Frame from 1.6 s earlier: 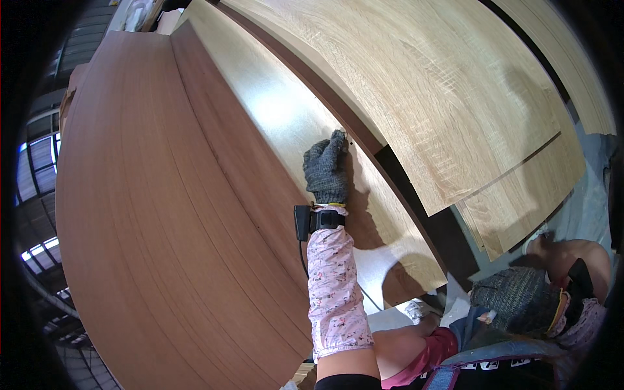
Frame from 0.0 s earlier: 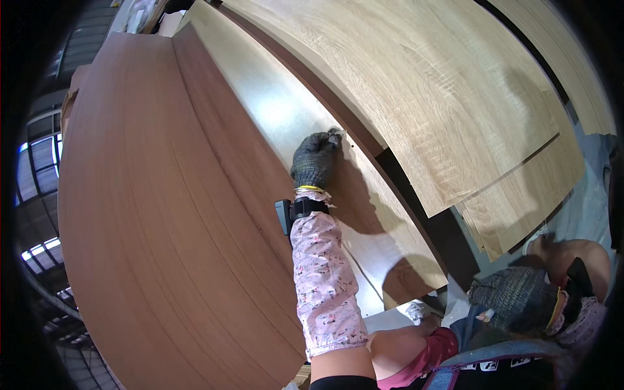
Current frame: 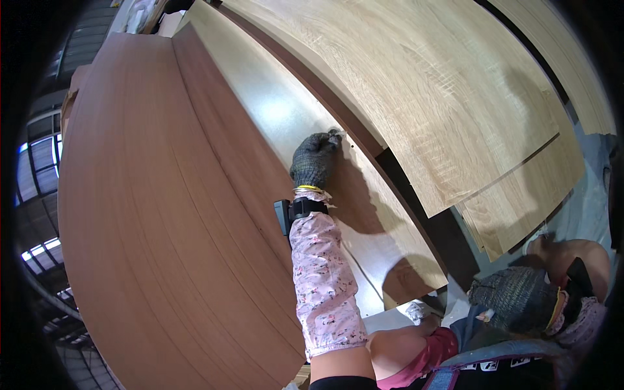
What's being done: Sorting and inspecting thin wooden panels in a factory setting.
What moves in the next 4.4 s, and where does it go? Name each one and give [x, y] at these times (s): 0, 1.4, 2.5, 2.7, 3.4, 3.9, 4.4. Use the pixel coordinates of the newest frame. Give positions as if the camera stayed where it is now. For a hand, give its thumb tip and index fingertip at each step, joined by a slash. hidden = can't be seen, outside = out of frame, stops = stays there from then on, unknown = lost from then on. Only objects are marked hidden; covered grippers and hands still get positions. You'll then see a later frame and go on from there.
small metal scraper blade: [338, 132] [330, 125] [375, 151] [359, 144] [434, 220] [454, 224] [447, 215]
small pale filler piece: [486, 315] [487, 314] [459, 226] [448, 195] [450, 213] [459, 216] [455, 210]
left hand: [335, 138]/[327, 140] [329, 137]/[327, 129] [369, 157]/[364, 154] [355, 148]/[349, 145] [423, 223]/[424, 208] [443, 231]/[447, 219] [437, 221]/[439, 209]
right hand: [483, 319]/[476, 299] [486, 321]/[479, 299] [456, 230]/[458, 209] [447, 203]/[450, 184] [445, 221]/[451, 201] [459, 223]/[464, 207] [453, 222]/[457, 200]

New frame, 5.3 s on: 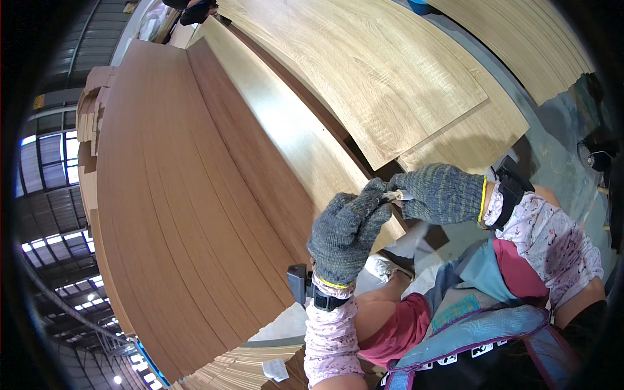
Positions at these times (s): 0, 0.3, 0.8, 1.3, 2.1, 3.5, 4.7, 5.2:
small metal scraper blade: [390, 196] [376, 197] [385, 195] [392, 203] [356, 196] [299, 110] stops
small pale filler piece: [405, 195] [396, 191] [401, 196] [405, 205] [417, 212] [442, 199] [436, 193] [440, 194]
left hand: [382, 211]/[373, 192] [375, 213]/[364, 193] [380, 211]/[370, 189] [389, 215]/[382, 192] [353, 200]/[354, 199] [304, 119]/[297, 113] [298, 122]/[293, 117] [298, 116]/[295, 117]
right hand: [402, 213]/[390, 189] [398, 211]/[387, 187] [401, 214]/[392, 189] [407, 221]/[397, 205] [425, 233]/[411, 223] [444, 203]/[435, 195] [436, 198]/[429, 190] [439, 198]/[434, 190]

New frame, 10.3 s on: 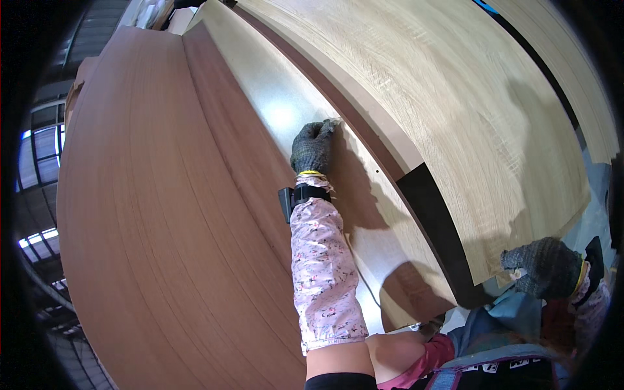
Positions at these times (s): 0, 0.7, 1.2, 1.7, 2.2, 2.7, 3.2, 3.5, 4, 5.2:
small metal scraper blade: [335, 122] [341, 126] [331, 114] [331, 116] [340, 114] [350, 122] [333, 115] [341, 122] hidden [342, 111]
left hand: [332, 123]/[323, 128] [335, 125]/[325, 131] [330, 120]/[325, 121] [330, 129]/[324, 119] [335, 133]/[336, 119] [341, 138]/[345, 126] [328, 124]/[323, 120] [335, 127]/[329, 124] [347, 126]/[339, 125] [337, 119]/[331, 118]
right hand: [516, 285]/[511, 262] [510, 290]/[505, 262] [510, 290]/[504, 261] [513, 287]/[506, 265] [518, 290]/[510, 263] [520, 287]/[513, 257] [519, 288]/[511, 265] [518, 286]/[513, 270] [514, 288]/[509, 274] [519, 294]/[512, 269]

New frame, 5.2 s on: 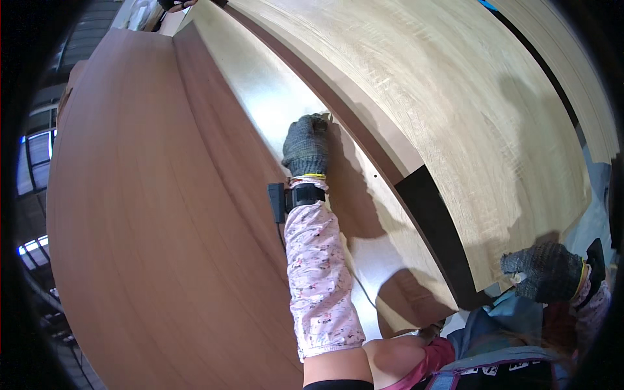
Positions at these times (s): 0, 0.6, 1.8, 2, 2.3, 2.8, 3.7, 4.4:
small metal scraper blade: [328, 117] hidden [312, 139] [324, 177] [337, 189] [329, 188] [324, 188] [317, 170]
small pale filler piece: [518, 279] [495, 273] [516, 246] [472, 205] [386, 126] [365, 124] [362, 141] [369, 164]
left hand: [323, 125]/[316, 124] [332, 124]/[324, 124] [307, 147]/[302, 145] [322, 187]/[320, 180] [332, 198]/[329, 194] [326, 198]/[322, 193] [323, 196]/[318, 192] [315, 182]/[311, 176]
right hand: [515, 292]/[507, 268] [510, 288]/[507, 272] [504, 257]/[500, 243] [450, 214]/[448, 200] [371, 132]/[374, 125] [363, 128]/[359, 110] [364, 141]/[360, 126] [372, 163]/[368, 153]

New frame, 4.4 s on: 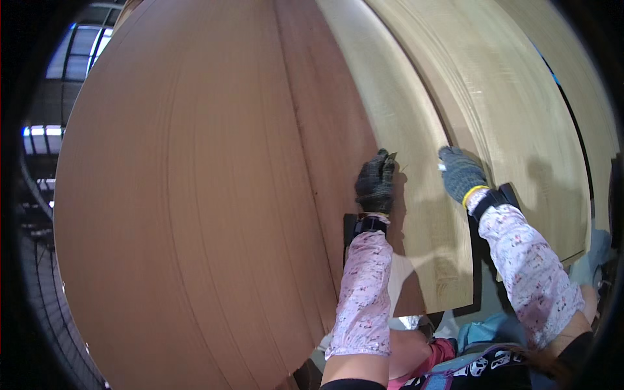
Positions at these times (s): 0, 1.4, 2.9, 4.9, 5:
small metal scraper blade: [392, 156] [362, 267] hidden hidden hidden
small pale filler piece: [442, 166] [451, 232] [538, 197] [468, 200] [472, 200]
thin light oak panel: [502, 97] [502, 97] [500, 51] [362, 93] [369, 92]
left hand: [387, 168]/[383, 159] [362, 272]/[361, 272] [470, 165]/[449, 165] [325, 217]/[320, 209] [326, 217]/[320, 209]
right hand: [446, 167]/[443, 155] [442, 230]/[436, 240] [539, 197]/[533, 192] [461, 207]/[469, 205] [464, 206]/[472, 203]

